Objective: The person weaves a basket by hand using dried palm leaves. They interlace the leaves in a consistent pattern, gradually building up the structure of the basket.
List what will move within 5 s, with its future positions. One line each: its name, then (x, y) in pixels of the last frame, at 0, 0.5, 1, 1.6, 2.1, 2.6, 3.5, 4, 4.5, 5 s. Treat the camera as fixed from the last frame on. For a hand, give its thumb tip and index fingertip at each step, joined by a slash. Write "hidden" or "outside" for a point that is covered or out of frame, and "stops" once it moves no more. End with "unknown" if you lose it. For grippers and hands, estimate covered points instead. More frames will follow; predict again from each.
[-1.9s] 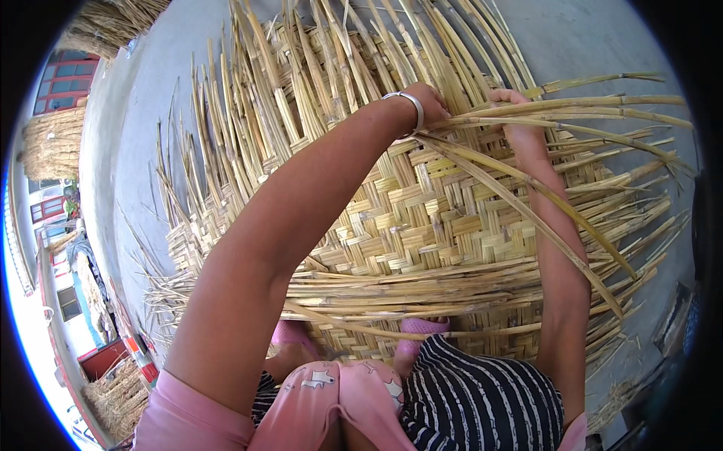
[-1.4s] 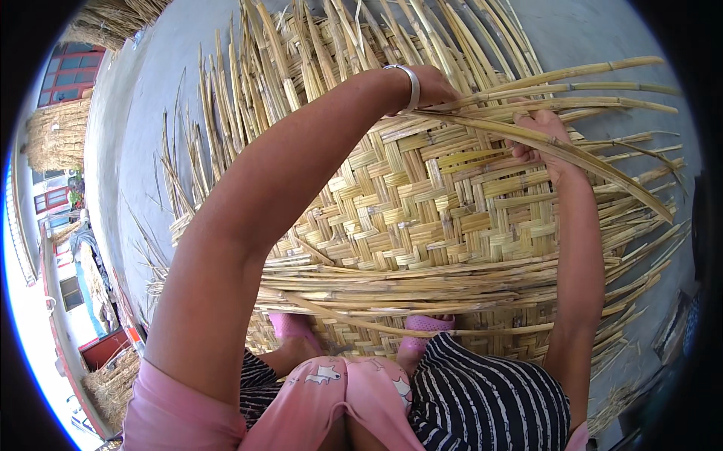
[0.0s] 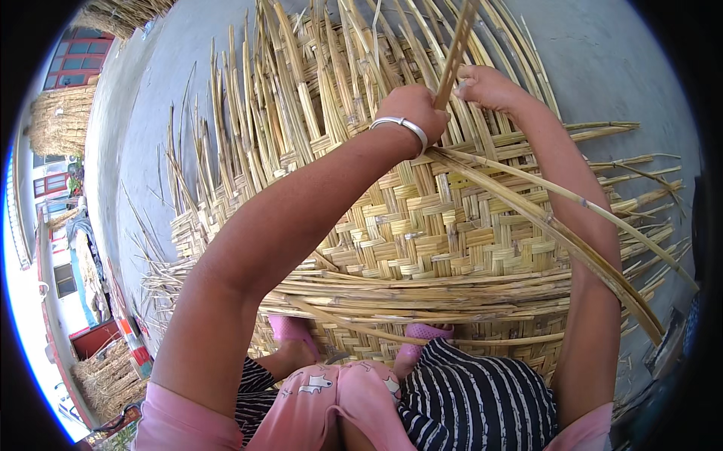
tan dried reed strip: (458, 47) (391, 68) (459, 56) (548, 71) (544, 104) stops
pale green dried reed strip: (571, 195) (571, 195) (571, 195) (571, 195) (571, 195) (556, 122) (515, 73) (437, 57) (419, 58) (410, 55)
left hand: (445, 119)/(431, 118) (425, 108)/(413, 121) (459, 122)/(448, 118) (460, 131)/(455, 122) (457, 139)/(449, 129) (455, 129)/(453, 126) (428, 130)/(427, 123) (420, 119)/(413, 115) stops
right hand: (455, 89)/(456, 83) (453, 90)/(449, 84) (477, 86)/(467, 74) (502, 99)/(499, 90) (508, 120)/(509, 116) (515, 128)/(514, 127) (471, 99)/(472, 90) (466, 95)/(477, 95) (473, 92)/(470, 81) (453, 97)/(470, 99)

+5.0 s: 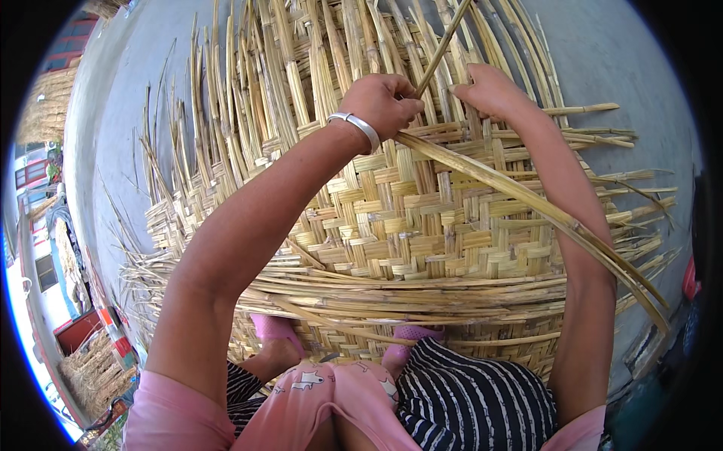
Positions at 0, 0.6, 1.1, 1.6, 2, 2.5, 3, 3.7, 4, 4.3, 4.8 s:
pale green dried reed strip: (445, 43) (377, 38) (390, 33) (535, 76) (555, 111) (531, 113) (553, 109) stops
light yellow dried reed strip: (542, 211) (542, 211) (542, 211) (542, 211) (542, 211) (542, 211) (518, 108) (518, 77) (397, 30) (374, 33) (347, 35)
yellow-green dried reed strip: (542, 204) (542, 204) (542, 204) (542, 204) (542, 204) (542, 204) (520, 110) (549, 163) stops
left hand: (419, 105)/(411, 104) (399, 93)/(393, 97) (403, 93)/(397, 93) (429, 111)/(420, 107) (431, 119)/(426, 114) (437, 105)/(403, 116) (422, 85)/(396, 102) (400, 126)/(390, 112) (393, 101)/(380, 101) (387, 97)/(374, 98) (379, 85)/(368, 93)
right hand: (455, 89)/(473, 92) (449, 92)/(449, 86) (450, 92)/(447, 88) (476, 87)/(474, 81) (488, 109)/(488, 105) (502, 115)/(496, 104) (518, 103)/(519, 99) (485, 79)/(469, 75) (433, 69)/(437, 50) (430, 66)/(438, 57) (427, 64)/(429, 62)

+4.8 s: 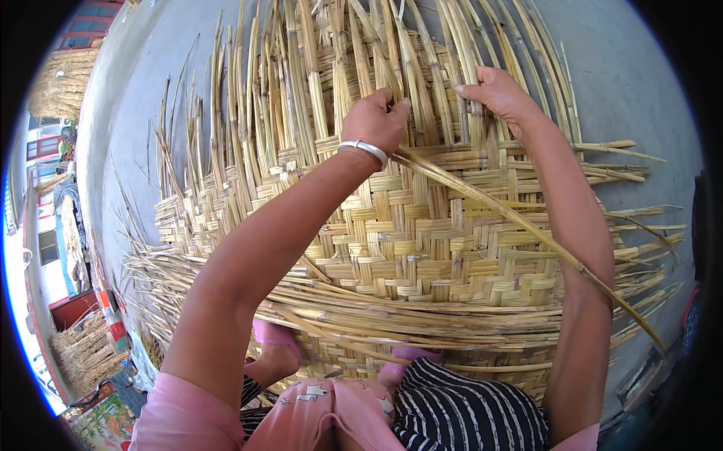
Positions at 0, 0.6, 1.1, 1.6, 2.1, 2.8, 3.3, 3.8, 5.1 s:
light yellow dried reed strip: (382, 54) (536, 50) (557, 100) (569, 135) (552, 135) hidden hidden hidden hidden
yellow-green dried reed strip: (542, 237) (542, 237) (542, 237) (542, 237) (542, 237) (537, 116) (524, 120) outside (521, 85)
left hand: (406, 105)/(393, 112) (438, 136)/(436, 130) (441, 126)/(431, 124) (445, 141)/(434, 134) (441, 138)/(420, 136) (410, 135)/(401, 129) (421, 136)/(414, 126) (394, 98)/(383, 102) (435, 110)/(436, 102)
right hand: (455, 88)/(457, 86) (460, 95)/(461, 94) (494, 106)/(504, 104) (500, 132)/(517, 137) (504, 126)/(518, 124) (441, 65)/(454, 63) (427, 52)/(441, 46) (426, 29)/(422, 29) (495, 85)/(488, 81)

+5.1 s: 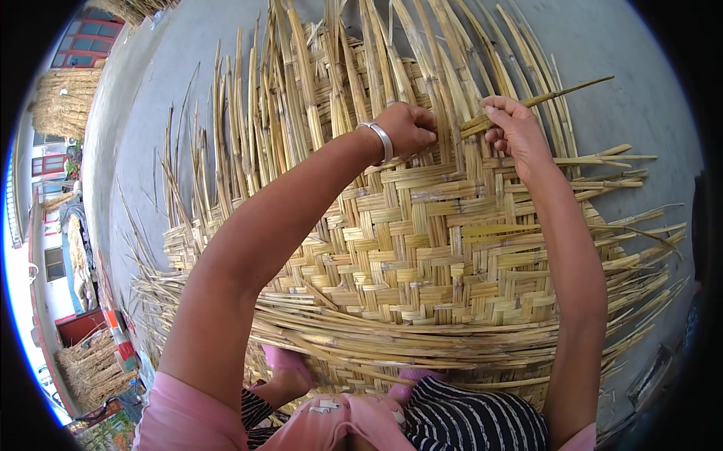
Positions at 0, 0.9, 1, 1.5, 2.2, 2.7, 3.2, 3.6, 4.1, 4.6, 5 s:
yellow-green dried reed strip: (514, 109) (495, 109) (502, 113) (512, 146) (536, 155) (538, 152) (547, 156) (552, 156) (553, 147) (561, 144) (568, 146)
left hand: (432, 139)/(433, 131) (433, 135)/(432, 129) (434, 134)/(435, 125) (408, 161)/(397, 129) (417, 197)/(405, 159) (455, 167)/(439, 164) (452, 165)/(441, 165) (462, 166)/(441, 168) (454, 165)/(439, 166) (487, 162)/(484, 144) (497, 165)/(491, 146)
right hand: (489, 110)/(483, 106) (494, 109)/(487, 97) (498, 113)/(492, 100) (503, 144)/(498, 133) (500, 149)/(499, 139) (507, 143)/(501, 136) (503, 145)/(496, 137) (502, 143)/(495, 135) (503, 145)/(499, 134) (534, 151)/(527, 142) (533, 180)/(523, 174)

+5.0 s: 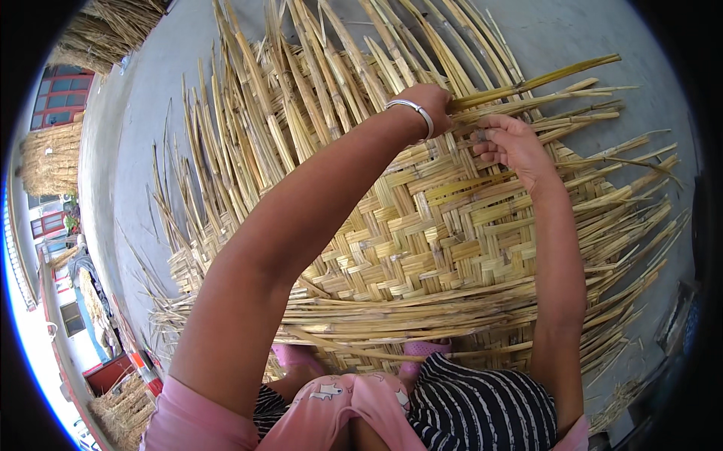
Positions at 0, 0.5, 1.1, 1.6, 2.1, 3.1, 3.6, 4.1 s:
yellow-green dried reed strip: (514, 89) (524, 76) (416, 51) (417, 59) (459, 59) (431, 60) stops
left hand: (451, 127)/(443, 111) (451, 122)/(442, 110) (434, 109)/(423, 110) (432, 109)/(422, 109) (440, 121)/(442, 115) (432, 96)/(433, 96) (442, 114)/(436, 111) (434, 107)/(422, 101)
right hand: (489, 132)/(478, 128) (471, 91)/(462, 83) (440, 93)/(440, 94) (447, 94)/(449, 94) (464, 101)/(456, 89) (467, 101)/(465, 94) (473, 113)/(478, 111) (451, 99)/(456, 94)

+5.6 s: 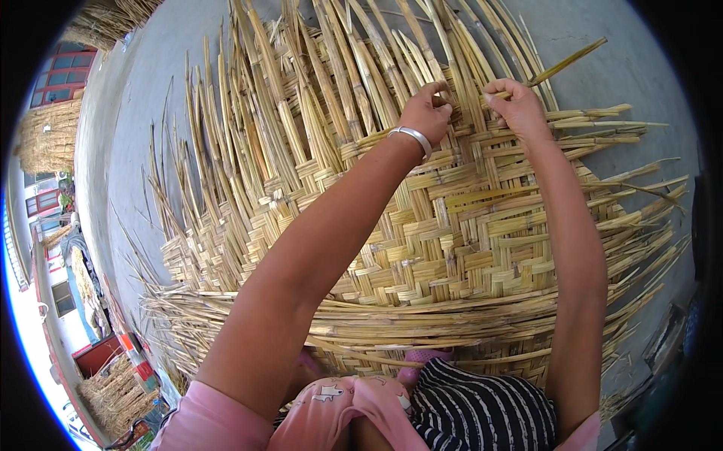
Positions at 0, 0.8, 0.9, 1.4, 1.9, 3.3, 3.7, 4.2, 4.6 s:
yellow-green dried reed strip: (525, 86) (527, 95) (529, 97) (530, 97) (532, 108) stops
broad beige dried reed strip: (427, 51) (427, 51) (427, 51) (427, 51) (427, 51) (427, 51) (418, 18) (425, 31) (427, 37)
left hand: (451, 106)/(447, 96) (458, 146)/(454, 121) (458, 146)/(455, 122) (457, 152)/(440, 117) (455, 149)/(433, 112) (452, 147)/(435, 114) (435, 48)/(417, 36) (436, 32)/(426, 36) (441, 72)/(429, 68)
right hand: (485, 97)/(485, 93) (494, 113)/(497, 107) (495, 112)/(498, 107) (496, 108)/(499, 106) (492, 145)/(490, 126) (472, 156)/(470, 140) (468, 148)/(480, 143) stops

